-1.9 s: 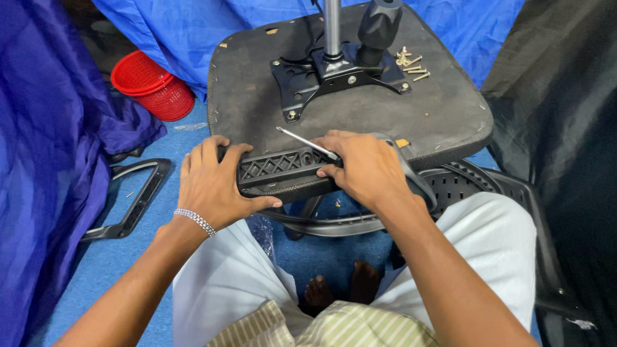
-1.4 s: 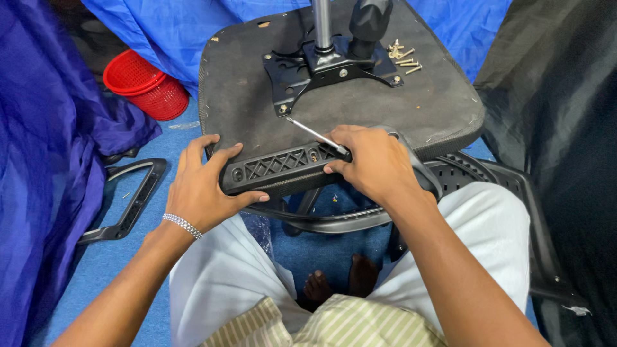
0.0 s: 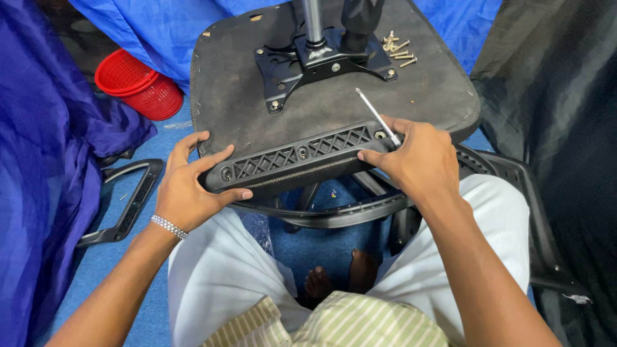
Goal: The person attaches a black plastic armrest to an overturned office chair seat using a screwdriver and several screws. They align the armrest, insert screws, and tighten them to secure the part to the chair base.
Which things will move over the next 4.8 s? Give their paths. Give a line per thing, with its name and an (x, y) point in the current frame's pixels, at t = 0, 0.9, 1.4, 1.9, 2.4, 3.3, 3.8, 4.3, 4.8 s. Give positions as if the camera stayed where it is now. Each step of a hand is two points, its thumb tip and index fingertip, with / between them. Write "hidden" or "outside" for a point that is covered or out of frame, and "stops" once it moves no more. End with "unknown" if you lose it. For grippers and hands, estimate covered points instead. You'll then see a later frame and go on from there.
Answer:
black-handled screwdriver: (393, 139) (393, 137) (392, 139) (386, 142) (383, 141) (436, 57) (433, 44) (284, 133) (230, 159)
black plastic armrest: (305, 158) (305, 160) (303, 160) (305, 159) (306, 158) (310, 161) (306, 158) (348, 146) (314, 155)
left hand: (248, 200)/(231, 152) (236, 195)/(219, 162) (236, 196)/(221, 167) (236, 196)/(218, 162) (264, 189)/(258, 146) (262, 194)/(267, 156) (259, 188)/(262, 153) (251, 193)/(259, 151) (229, 196)/(218, 162)
right hand: (361, 158)/(384, 119) (361, 158)/(387, 122) (359, 158)/(384, 119) (361, 156)/(385, 117) (358, 152)/(384, 111) (411, 64)/(414, 67) (406, 53)/(411, 50) (273, 146)/(275, 137) (224, 171)/(227, 160)

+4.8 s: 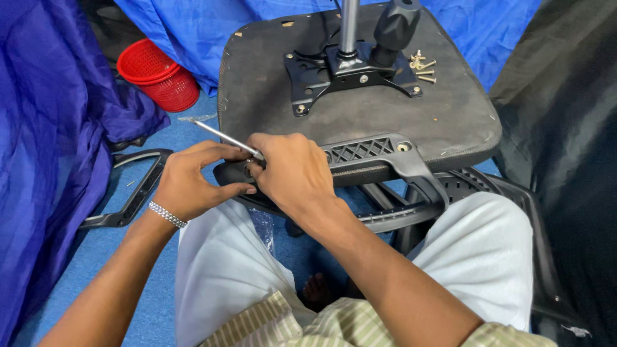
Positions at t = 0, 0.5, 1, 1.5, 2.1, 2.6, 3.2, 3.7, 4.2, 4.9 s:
black-handled screwdriver: (256, 154) (254, 164) (250, 171) (255, 167) (272, 165) (268, 124) (222, 117) (225, 116) (233, 108) (223, 106)
black plastic armrest: (335, 159) (331, 160) (329, 162) (328, 163) (366, 152) (374, 152) (347, 157) (350, 154) stops
left hand: (249, 190)/(242, 155) (250, 193)/(244, 159) (247, 193)/(242, 159) (243, 189)/(241, 158) (249, 176)/(243, 162) (252, 174)/(250, 164) (251, 177)/(247, 166) stops
right hand: (249, 165)/(253, 154) (248, 173)/(249, 164) (250, 181)/(252, 170) (244, 179)/(259, 163) (277, 174)/(283, 153) (235, 134)/(271, 91) (197, 132)/(206, 79) (207, 122)/(193, 56) (211, 122)/(207, 46) (229, 117)/(200, 42)

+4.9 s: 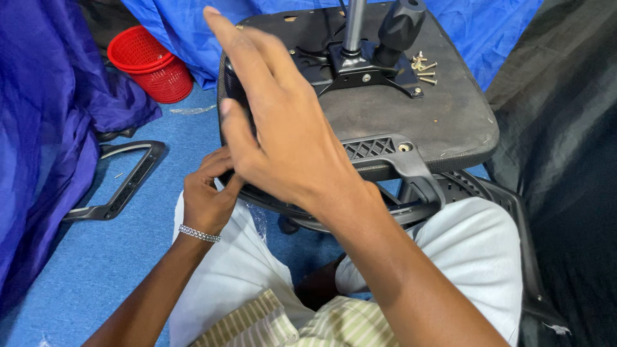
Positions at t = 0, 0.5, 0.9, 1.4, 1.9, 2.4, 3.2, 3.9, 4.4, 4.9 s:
black-handled screwdriver: (237, 98) (231, 102) (233, 99) (226, 112) (232, 106) (230, 105) (230, 97) hidden hidden hidden
black plastic armrest: (355, 153) (346, 153) (346, 153) (338, 155) (347, 152) (347, 152) (346, 149) (336, 150) stops
right hand: (240, 110)/(219, 29) (210, 114)/(201, 49) (210, 99)/(201, 34) (199, 115)/(199, 58) (211, 104)/(206, 52) (212, 106)/(202, 40) (202, 91)/(189, 38) (193, 89)/(170, 19) (187, 97)/(187, 39) (178, 96)/(186, 46)

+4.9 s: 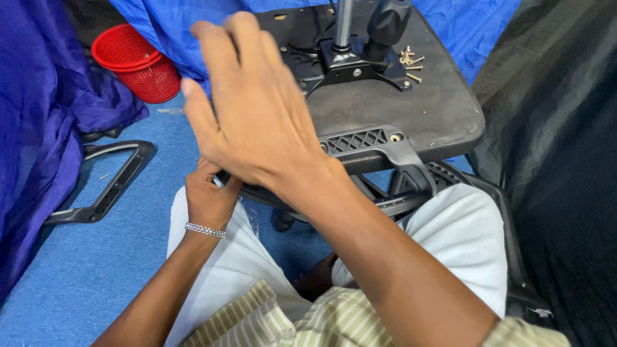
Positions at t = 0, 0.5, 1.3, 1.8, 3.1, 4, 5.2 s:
black-handled screwdriver: hidden (240, 98) (242, 97) hidden hidden hidden (214, 78)
left hand: (245, 168)/(241, 161) (243, 166)/(236, 150) (238, 166)/(234, 147) (237, 169)/(235, 155) (238, 173)/(237, 159) stops
right hand: (182, 88)/(191, 38) (174, 115)/(185, 42) (220, 135)/(205, 55) (173, 118)/(187, 43) (186, 105)/(180, 43) (178, 91)/(204, 25) (208, 83)/(204, 16)

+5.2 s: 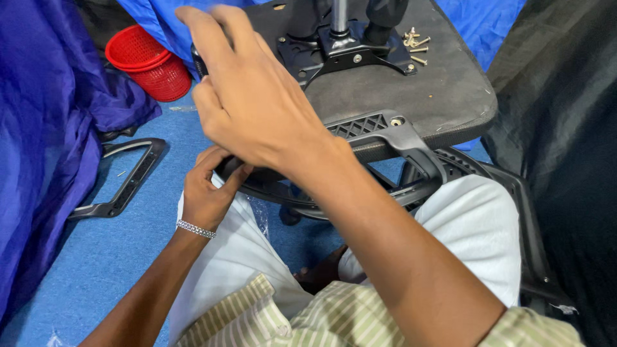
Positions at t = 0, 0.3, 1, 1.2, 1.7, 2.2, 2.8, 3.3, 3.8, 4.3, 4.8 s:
black-handled screwdriver: (202, 72) (214, 85) (210, 94) (207, 91) (200, 85) (193, 79) (205, 96) (178, 97) (179, 80) (193, 78) (206, 77)
black plastic armrest: (339, 136) (328, 141) (325, 142) (328, 140) (323, 144) (323, 143) (326, 143) (321, 142) (365, 127) (321, 138) (323, 139)
left hand: (248, 170)/(241, 154) (249, 170)/(241, 150) (244, 171)/(241, 157) (241, 169)/(239, 154) (239, 167)/(235, 158) (243, 167)/(239, 157) (245, 168)/(241, 158) (238, 161)/(229, 150) (244, 157)/(241, 152) (249, 169)/(242, 151) (253, 171)/(243, 149)
right hand: (197, 78)/(186, 8) (179, 88)/(178, 37) (182, 94)/(186, 41) (218, 94)/(194, 18) (185, 95)/(175, 26) (176, 87)/(173, 47) (168, 99)/(197, 47) (139, 103)/(151, 61) (159, 82)/(108, 23) (166, 85)/(176, 29) (179, 79)/(191, 34)

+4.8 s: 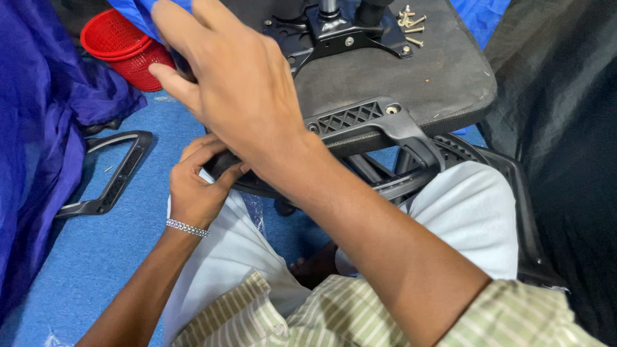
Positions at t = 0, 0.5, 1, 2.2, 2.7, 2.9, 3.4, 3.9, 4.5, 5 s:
black-handled screwdriver: (187, 72) (185, 79) (177, 89) (218, 123) (348, 106) (397, 101) (469, 101) (472, 100) (462, 98) (399, 100)
black plastic armrest: (316, 132) (344, 119) (313, 133) (362, 143) (414, 125) (447, 131) (410, 119) (413, 115) (410, 110) (434, 59)
overturned office chair seat: (343, 61) (343, 61) (343, 61) (336, 66) (336, 74) (329, 81) (303, 76) (305, 71) (295, 77) (294, 62)
left hand: (245, 168)/(233, 146) (251, 170)/(233, 145) (253, 172)/(239, 135) (301, 178)/(298, 145) (360, 216)/(363, 162) (367, 231)/(375, 153) (396, 202)/(413, 138) (402, 179)/(415, 131) (406, 172)/(418, 122) (383, 158)/(401, 141)
right hand: (156, 75)/(166, 25) (174, 89)/(120, 26) (131, 91)/(162, 69) (179, 123)/(208, 140) (307, 91)/(327, 129) (358, 58)/(376, 120) (476, 59)/outside (450, 107)/(483, 54) (442, 105)/(467, 54) (377, 101)/(414, 77)

